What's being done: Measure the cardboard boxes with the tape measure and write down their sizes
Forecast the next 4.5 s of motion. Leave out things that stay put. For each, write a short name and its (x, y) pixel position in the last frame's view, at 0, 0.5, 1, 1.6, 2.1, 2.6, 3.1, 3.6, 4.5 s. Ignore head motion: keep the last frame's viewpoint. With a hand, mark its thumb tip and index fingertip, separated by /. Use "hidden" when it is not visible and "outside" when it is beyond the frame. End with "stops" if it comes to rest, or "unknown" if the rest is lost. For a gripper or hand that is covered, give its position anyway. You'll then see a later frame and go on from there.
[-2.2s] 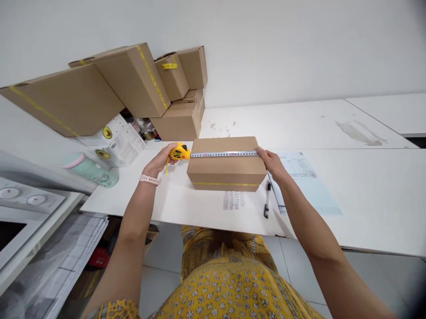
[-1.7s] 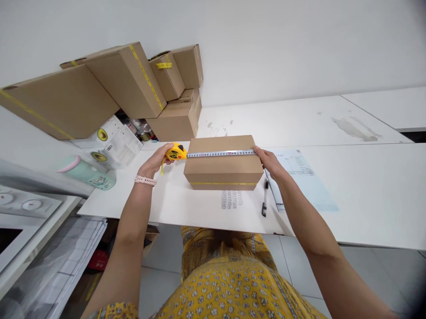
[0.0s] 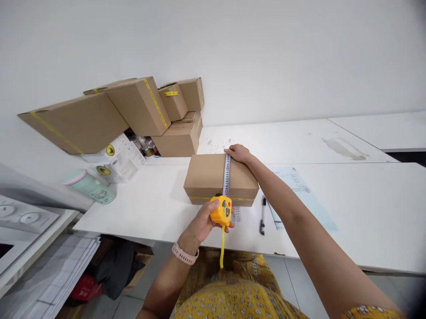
yellow tape measure: (222, 210) (231, 217) (185, 213) (180, 183) (224, 211) (232, 218) (234, 218) (230, 222) (232, 263)
cardboard box with yellow tape stripe: (220, 178) (220, 178) (220, 178) (224, 171) (224, 163) (224, 164) (224, 163) (223, 162) (223, 184)
left hand: (220, 201)/(229, 203) (233, 208)/(237, 208) (189, 215)/(185, 199) (182, 185)/(180, 173) (228, 212)/(226, 198) (236, 219)/(233, 205) (240, 221)/(235, 205) (236, 228)/(232, 207) (237, 290)/(236, 243)
right hand: (224, 150)/(230, 155) (226, 153)/(229, 156) (270, 155)/(262, 160) (248, 150)/(251, 154) (245, 143)/(236, 139) (244, 145)/(231, 142) (244, 144)/(231, 143) (241, 144)/(235, 140) (284, 197)/(276, 181)

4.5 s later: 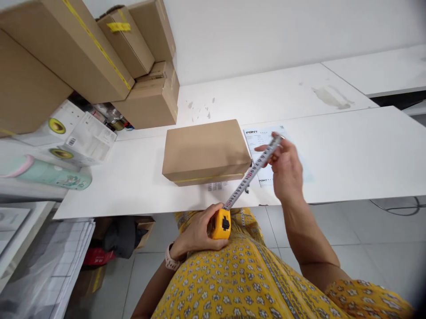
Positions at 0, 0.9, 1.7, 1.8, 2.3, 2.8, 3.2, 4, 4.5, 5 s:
yellow tape measure: (221, 223) (190, 152) (218, 112) (219, 111) (201, 122) stops
cardboard box with yellow tape stripe: (206, 152) (206, 152) (225, 115) (226, 116) (208, 127) stops
black and clear pen: (248, 187) (252, 165) (251, 169) (251, 168) (251, 168) (250, 168) (260, 171) (244, 197) (249, 207) (255, 205)
white sheet with handwritten numbers: (228, 192) (228, 192) (228, 192) (228, 192) (228, 192) (231, 166) (229, 176) (225, 179) stops
left hand: (227, 243)/(225, 205) (203, 168)/(201, 149) (230, 132)/(225, 107) (231, 131)/(227, 106) (216, 154)/(209, 147) (217, 163)/(215, 163) (217, 179)/(214, 183) (220, 210)/(224, 206) (223, 212)/(226, 209) (224, 211)/(225, 208)
right hand: (272, 156)/(264, 139) (247, 177)/(245, 170) (248, 178)/(245, 169) (248, 178)/(245, 169) (253, 179)/(246, 170) (256, 179)/(248, 168) (260, 176)/(252, 175) (242, 188)/(229, 187) (224, 198)/(228, 197) (226, 197)/(234, 204)

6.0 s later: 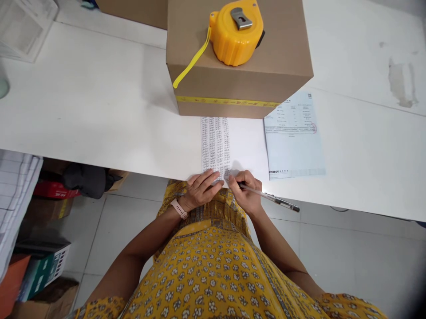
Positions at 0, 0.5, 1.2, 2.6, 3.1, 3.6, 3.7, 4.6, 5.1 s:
black and clear pen: (266, 196) (268, 195) (268, 195) (270, 177) stops

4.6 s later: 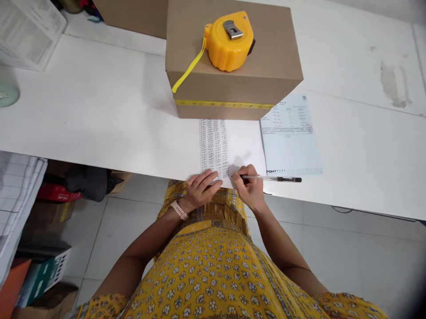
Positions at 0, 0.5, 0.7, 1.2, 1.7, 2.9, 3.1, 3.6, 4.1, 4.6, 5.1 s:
yellow tape measure: (230, 42) (230, 42) (230, 42) (230, 42) (230, 42) (221, 29) outside (110, 11) (130, 17) (156, 51) (235, 102)
black and clear pen: (268, 178) (266, 178) (267, 179) (281, 177) (257, 163) stops
left hand: (217, 185)/(222, 184) (217, 185)/(222, 184) (217, 186)/(222, 184) (217, 184)/(222, 183) (200, 133)/(198, 112) outside outside outside outside/(127, 0) outside/(152, 10) (274, 67)/(263, 90)
right hand: (234, 173)/(239, 180) (234, 173)/(239, 181) (233, 173)/(240, 181) (251, 162)/(252, 161) (271, 152)/(262, 135) outside/(264, 42) outside (291, 25)/(285, 49) (282, 27)/(275, 55) outside/(302, 23) outside

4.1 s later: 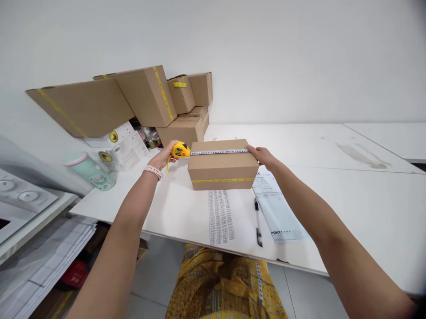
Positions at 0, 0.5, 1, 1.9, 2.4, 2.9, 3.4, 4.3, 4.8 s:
yellow tape measure: (180, 151) (189, 161) (233, 178) (235, 183) (235, 184) (223, 186) (187, 182) (229, 197) (236, 200)
cardboard box with yellow tape stripe: (223, 164) (223, 164) (223, 164) (223, 164) (223, 164) (223, 164) (225, 165) (223, 152) (223, 152)
left hand: (179, 141)/(181, 149) (186, 148)/(190, 153) (232, 168)/(237, 174) (238, 174)/(241, 178) (237, 175)/(240, 178) (224, 182)/(225, 178) (190, 180)/(188, 175) (233, 197)/(231, 189) (243, 203)/(236, 192)
right hand: (247, 146)/(250, 155) (252, 136)/(255, 145) (227, 133)/(228, 139) (225, 140)/(226, 143) (226, 138)/(224, 143) (235, 125)/(233, 128) (259, 158)/(254, 150) (242, 135)/(232, 127) (239, 134)/(227, 131)

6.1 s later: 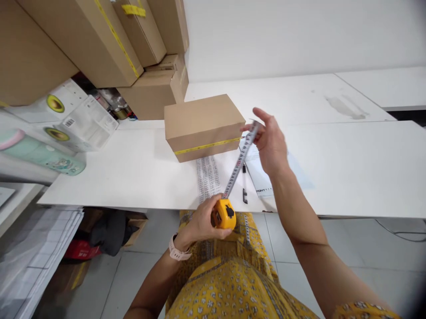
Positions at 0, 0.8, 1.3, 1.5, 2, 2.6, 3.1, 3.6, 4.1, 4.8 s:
yellow tape measure: (224, 214) (192, 161) (192, 114) stops
black and clear pen: (244, 183) (246, 183) (250, 184) (267, 201) (252, 194) (255, 197) stops
left hand: (230, 231)/(226, 197) (202, 180)/(179, 150) (203, 127)/(191, 106) (209, 179)/(211, 167) (223, 211)/(222, 197) (224, 211)/(222, 201) stops
right hand: (256, 125)/(248, 112) (241, 175)/(246, 171) (249, 180)/(244, 172) (258, 190)/(249, 184) (242, 186)/(232, 190) (226, 194)/(232, 196) (226, 194)/(233, 201) stops

